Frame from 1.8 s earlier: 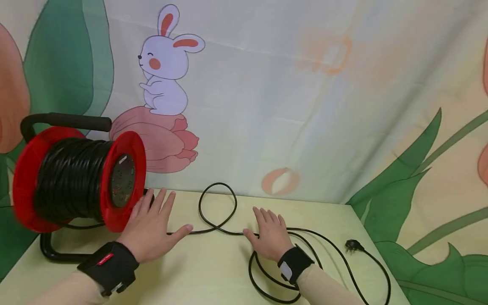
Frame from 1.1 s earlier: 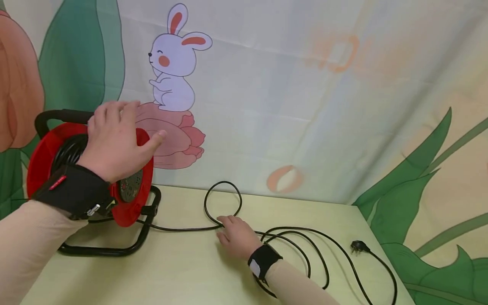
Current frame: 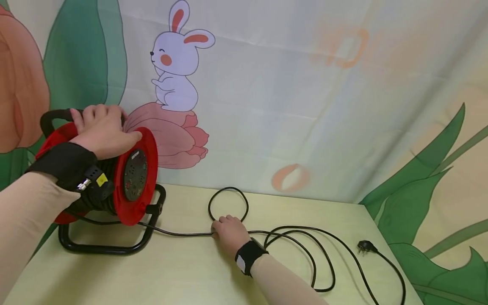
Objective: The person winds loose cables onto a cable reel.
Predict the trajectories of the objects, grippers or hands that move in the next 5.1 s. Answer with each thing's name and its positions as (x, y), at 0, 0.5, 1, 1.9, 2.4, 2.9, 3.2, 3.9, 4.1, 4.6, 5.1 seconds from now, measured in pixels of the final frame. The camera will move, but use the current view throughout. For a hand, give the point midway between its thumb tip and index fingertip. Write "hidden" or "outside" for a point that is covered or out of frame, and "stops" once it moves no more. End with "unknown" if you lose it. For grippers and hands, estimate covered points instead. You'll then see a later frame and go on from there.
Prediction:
red cable reel: (111, 180) (116, 187) (125, 193) (138, 195) (138, 199) (140, 199) (140, 200) (151, 201) (155, 201) (163, 201) (165, 199)
black power cable with plug: (271, 232) (273, 234) (286, 235) (296, 235) (297, 235) (299, 235) (301, 236) (305, 237) (308, 237) (314, 240) (315, 239)
left hand: (138, 130) (146, 139) (153, 151) (156, 162) (154, 139) (150, 143) (150, 144) (162, 151) (169, 152) (178, 152) (180, 151)
right hand: (212, 224) (225, 224) (240, 220) (258, 219) (254, 222) (257, 225) (260, 226) (265, 229) (270, 231) (284, 237) (288, 236)

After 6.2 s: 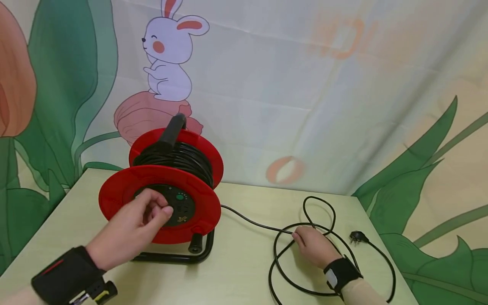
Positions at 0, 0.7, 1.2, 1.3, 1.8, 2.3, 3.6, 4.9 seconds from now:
left hand: (174, 203) (201, 232) (199, 235) (196, 237) (183, 238) (171, 238) (135, 224) (122, 204)
right hand: (283, 229) (284, 228) (292, 227) (293, 227) (285, 227) (296, 224) (307, 222) (286, 227)

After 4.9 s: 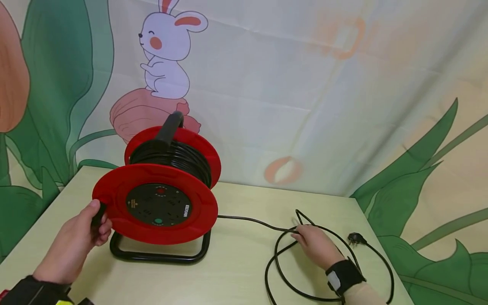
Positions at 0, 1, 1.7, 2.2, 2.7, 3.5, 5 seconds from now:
black power cable with plug: (301, 233) (295, 232) (293, 231) (302, 233) (309, 231) (313, 234) (302, 235)
left hand: (116, 203) (137, 184) (147, 183) (152, 183) (151, 183) (166, 185) (203, 196)
right hand: (284, 228) (260, 228) (257, 225) (292, 206) (295, 211) (298, 214) (285, 218)

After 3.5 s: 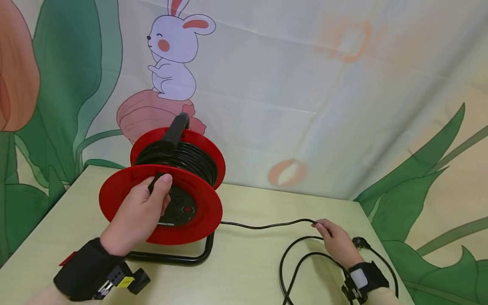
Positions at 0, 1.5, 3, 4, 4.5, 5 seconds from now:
black power cable with plug: (316, 237) (306, 238) (304, 242) (302, 241) (299, 249) (319, 240)
left hand: (172, 186) (208, 197) (218, 222) (213, 228) (213, 230) (211, 233)
right hand: (302, 217) (288, 221) (262, 219) (252, 219) (271, 220) (305, 227)

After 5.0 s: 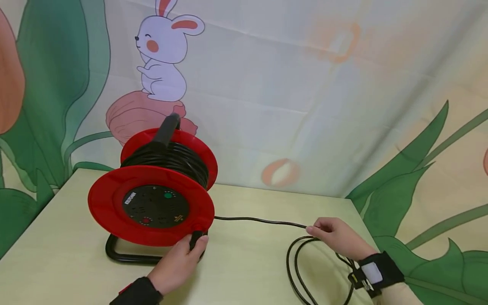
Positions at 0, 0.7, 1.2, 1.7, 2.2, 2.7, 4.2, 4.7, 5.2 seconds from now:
black power cable with plug: (311, 237) (308, 241) (305, 246) (305, 249) (307, 244) (302, 244) (287, 240) (281, 248) (310, 243)
left hand: (204, 233) (198, 232) (192, 237) (181, 240) (170, 236) (157, 240) (117, 224) stops
right hand: (298, 225) (291, 225) (284, 227) (275, 230) (265, 230) (254, 229) (225, 228) (259, 230) (292, 223)

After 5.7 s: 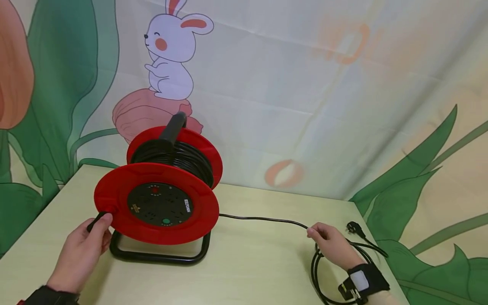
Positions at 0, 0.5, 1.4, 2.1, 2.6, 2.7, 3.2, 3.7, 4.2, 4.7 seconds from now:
black power cable with plug: (319, 246) (315, 245) (313, 237) (307, 237) (303, 237) (303, 237) (299, 236) (295, 235) (293, 236) (290, 235)
left hand: (118, 218) (114, 210) (116, 199) (123, 192) (132, 182) (134, 183) (140, 182) (152, 181) (159, 180) (166, 181)
right hand: (296, 224) (286, 225) (273, 227) (264, 227) (259, 228) (257, 229) (252, 230) (246, 230) (242, 231) (242, 233)

